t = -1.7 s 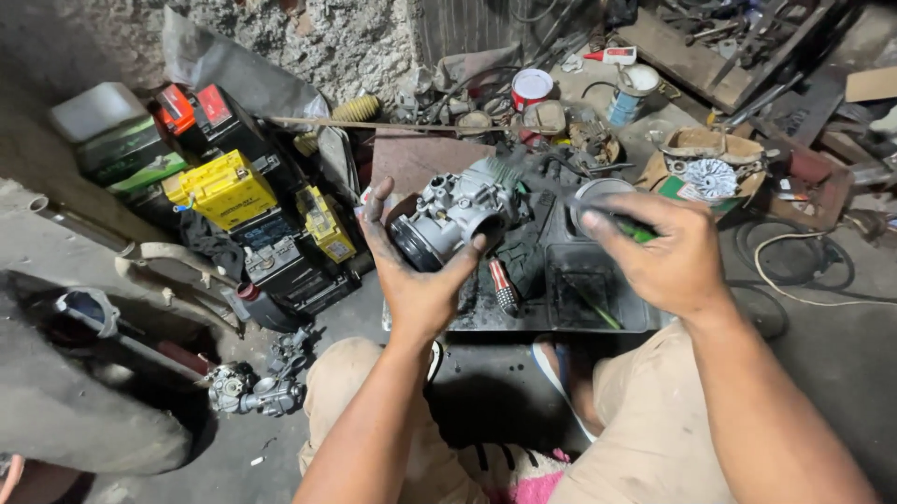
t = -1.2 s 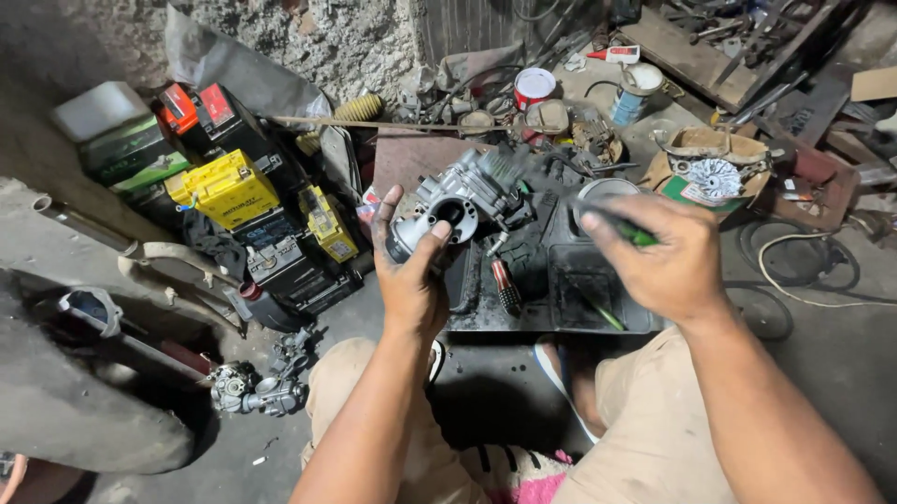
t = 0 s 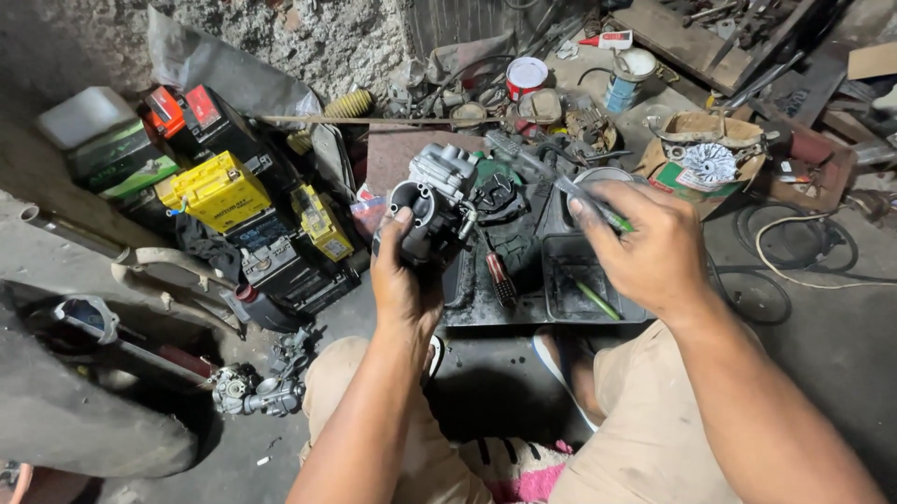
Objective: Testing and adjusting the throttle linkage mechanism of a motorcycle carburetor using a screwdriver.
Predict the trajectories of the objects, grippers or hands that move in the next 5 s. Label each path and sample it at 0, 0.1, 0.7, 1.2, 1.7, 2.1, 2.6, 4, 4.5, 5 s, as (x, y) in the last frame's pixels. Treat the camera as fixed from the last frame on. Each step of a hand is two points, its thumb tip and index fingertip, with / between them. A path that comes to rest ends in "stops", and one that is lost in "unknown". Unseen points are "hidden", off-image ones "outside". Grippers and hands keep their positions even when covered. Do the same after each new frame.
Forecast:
silver motorcycle carburetor: (432, 204) (434, 206) (433, 204) (440, 202) (445, 203) (444, 202) (451, 226) (476, 260) (492, 287) (489, 297)
green and grey toothbrush: (563, 183) (549, 200) (550, 190) (550, 184) (551, 190) (571, 164) (595, 187) hidden hidden hidden
left hand: (410, 207)/(404, 199) (409, 209)/(404, 201) (411, 208)/(401, 200) (421, 208)/(411, 195) (435, 216)/(406, 195) (406, 223)/(420, 198) (449, 272)/(384, 191) (505, 304)/(430, 233) (465, 301)/(464, 299) (474, 294)/(470, 296)
right hand: (576, 205)/(580, 195) (568, 219)/(572, 211) (571, 210)/(569, 203) (568, 206)/(568, 195) (567, 215)/(572, 203) (591, 184)/(592, 176) (612, 215)/(622, 190) (489, 236)/(507, 238) (492, 304)/(514, 279) (500, 317)/(515, 283)

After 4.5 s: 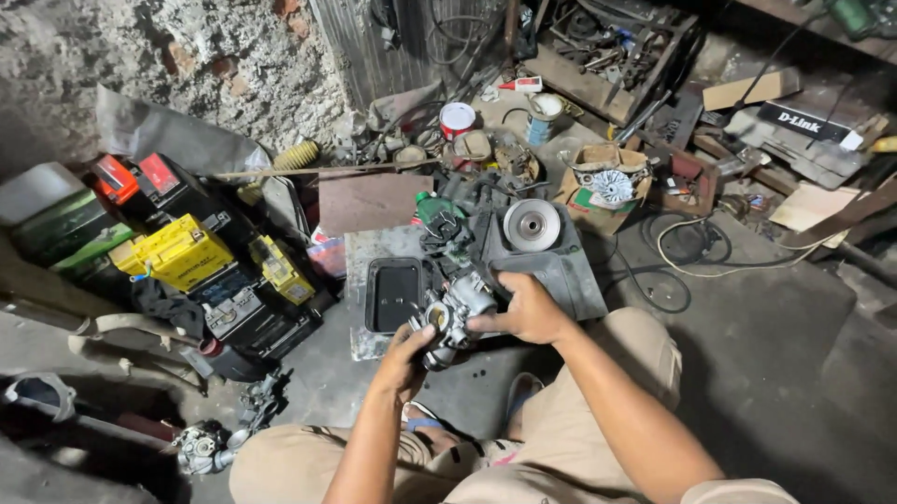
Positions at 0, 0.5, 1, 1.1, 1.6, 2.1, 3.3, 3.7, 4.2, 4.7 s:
silver motorcycle carburetor: (454, 312) (453, 321) (452, 324) (451, 325) (446, 320) (413, 273) (412, 261) (407, 260) (414, 258) (422, 263)
green and grey toothbrush: hidden hidden hidden hidden hidden (494, 266) (475, 256) (471, 255) (485, 244) (474, 240)
left hand: (432, 327)/(431, 326) (440, 320)/(436, 323) (437, 327)/(440, 327) (437, 325)/(439, 326) (436, 317)/(434, 322) (413, 280)/(399, 279) (429, 272)/(379, 252) (424, 270)/(378, 253) (451, 284)/(382, 250) (452, 289)/(396, 257)
right hand: (457, 327)/(472, 304) (465, 336)/(473, 307) (463, 340)/(468, 307) (462, 340)/(465, 307) (457, 331)/(459, 302) (494, 268)/(490, 259) (479, 269)/(474, 254) (492, 268)/(485, 254) (507, 262)/(503, 249) (494, 259)/(487, 248)

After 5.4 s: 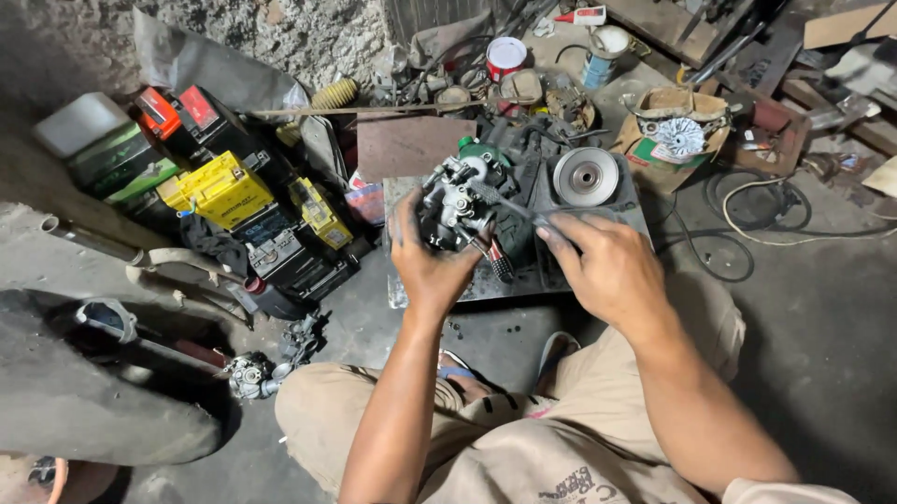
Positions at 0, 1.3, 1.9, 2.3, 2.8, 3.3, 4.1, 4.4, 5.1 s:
silver motorcycle carburetor: (457, 204) (444, 202) (444, 202) (436, 198) (445, 197) (435, 200) (439, 201) (440, 198) (431, 195)
green and grey toothbrush: (527, 216) hidden (522, 216) (510, 210) (505, 202) (511, 215) (502, 207) (514, 209) (501, 216)
left hand: (489, 229)/(424, 189) (479, 220)/(417, 191) (481, 225)/(410, 188) (474, 220)/(407, 187) (491, 214)/(420, 182) (477, 217)/(409, 189) (480, 218)/(409, 189) (480, 218)/(410, 189) (469, 213)/(401, 187)
right hand: (546, 233)/(541, 219) (501, 257)/(504, 256) (550, 235)/(552, 230) (542, 236)/(543, 224) (534, 229)/(534, 217) (541, 241)/(542, 231) (534, 233)/(534, 221) (542, 233)/(543, 223) (531, 245)/(529, 234)

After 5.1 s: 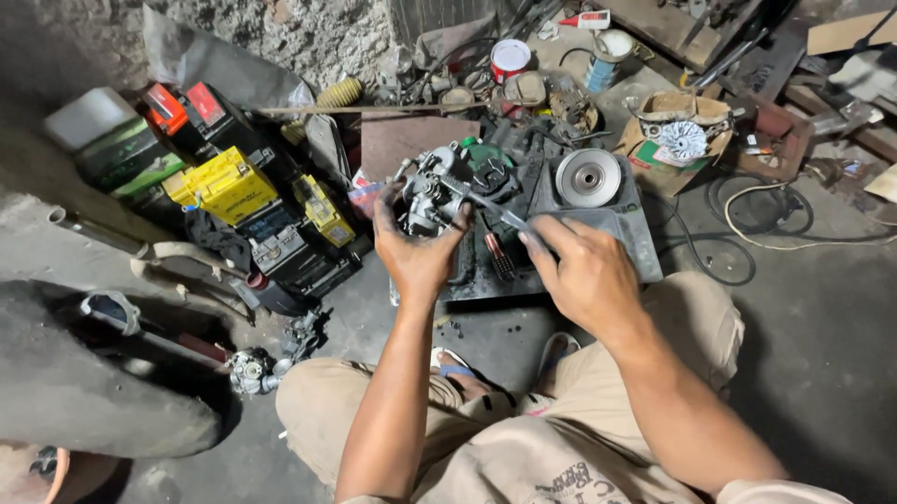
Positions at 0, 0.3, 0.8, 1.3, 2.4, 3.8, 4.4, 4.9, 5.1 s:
silver motorcycle carburetor: (432, 192) (426, 192) (434, 195) (436, 197) (441, 192) (427, 193) (427, 192) (450, 195) (447, 193)
green and grey toothbrush: (500, 213) (498, 212) (496, 203) (499, 206) (508, 197) hidden (545, 222) (545, 189) (540, 213)
left hand: (469, 210)/(402, 184) (463, 207)/(395, 184) (472, 213)/(405, 185) (476, 214)/(411, 189) (457, 210)/(408, 188) (407, 199)/(419, 200) (374, 187)/(411, 182) (396, 207)/(415, 210) (405, 192)/(420, 197)
right hand: (529, 242)/(527, 231) (527, 242)/(526, 231) (526, 231)/(523, 220) (528, 229)/(527, 219) (532, 215)/(531, 203) (482, 282)/(488, 276) (542, 225)/(539, 225) (553, 198)/(563, 213) (557, 222)/(583, 231)

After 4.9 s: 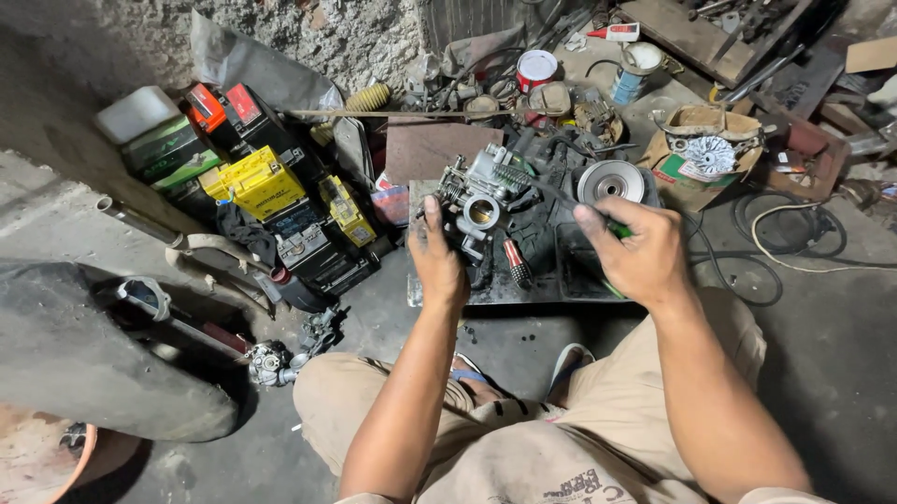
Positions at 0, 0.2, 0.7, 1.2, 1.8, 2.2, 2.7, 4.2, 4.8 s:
green and grey toothbrush: (568, 200) (563, 224) (538, 238) (541, 235) (547, 234) (548, 235) (551, 237) (566, 245) (577, 190)
left hand: (420, 212)/(438, 216) (430, 198)/(444, 204) (443, 200)/(431, 194) (455, 204)/(431, 196) (478, 210)/(426, 185) (486, 211)/(441, 191) (490, 210)/(437, 178) (491, 230)/(442, 189) (467, 223)/(429, 192)
right hand: (576, 210)/(585, 224) (579, 233)/(605, 243) (558, 264)/(568, 260) (564, 261)/(577, 253) (566, 261)/(578, 253) (566, 261)/(578, 253) (570, 262)/(580, 253) (578, 263)/(590, 269) (532, 254)/(565, 217)

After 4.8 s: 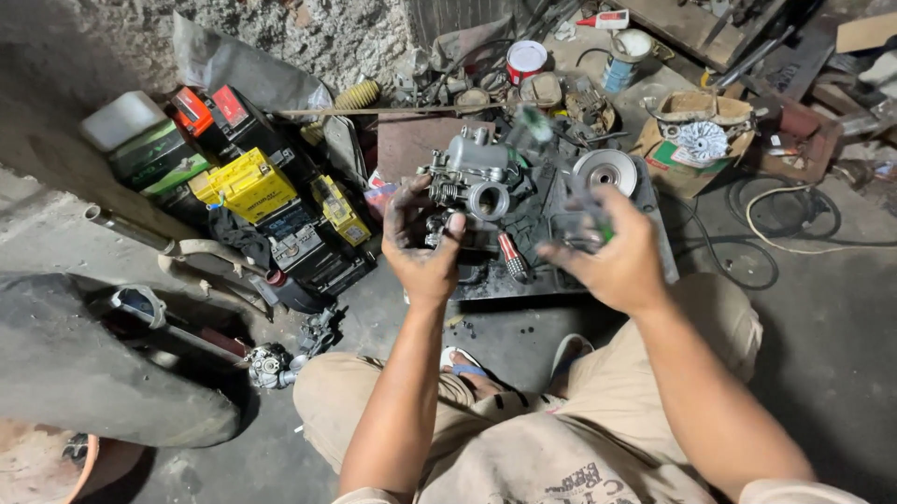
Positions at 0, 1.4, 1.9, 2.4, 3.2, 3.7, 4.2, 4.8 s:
silver motorcycle carburetor: (467, 189) (505, 218) (477, 225) (453, 220) (453, 224) (451, 223) (456, 225) (437, 206)
green and grey toothbrush: (570, 179) (545, 172) (513, 181) (551, 238) (526, 246) (528, 245) (535, 246) (537, 237)
left hand: (460, 216)/(421, 186) (537, 259)/(486, 202) (443, 249)/(440, 209) (416, 250)/(414, 219) (440, 244)/(426, 224) (450, 242)/(423, 227) (459, 241)/(432, 230) (420, 220)/(405, 210)
right hand: (527, 246)/(560, 207) (525, 212)/(522, 222) (502, 219)/(495, 209) (580, 265)/(586, 249) (536, 267)/(554, 267) (540, 262)/(546, 253) (553, 262)/(554, 249) (561, 263)/(568, 251)

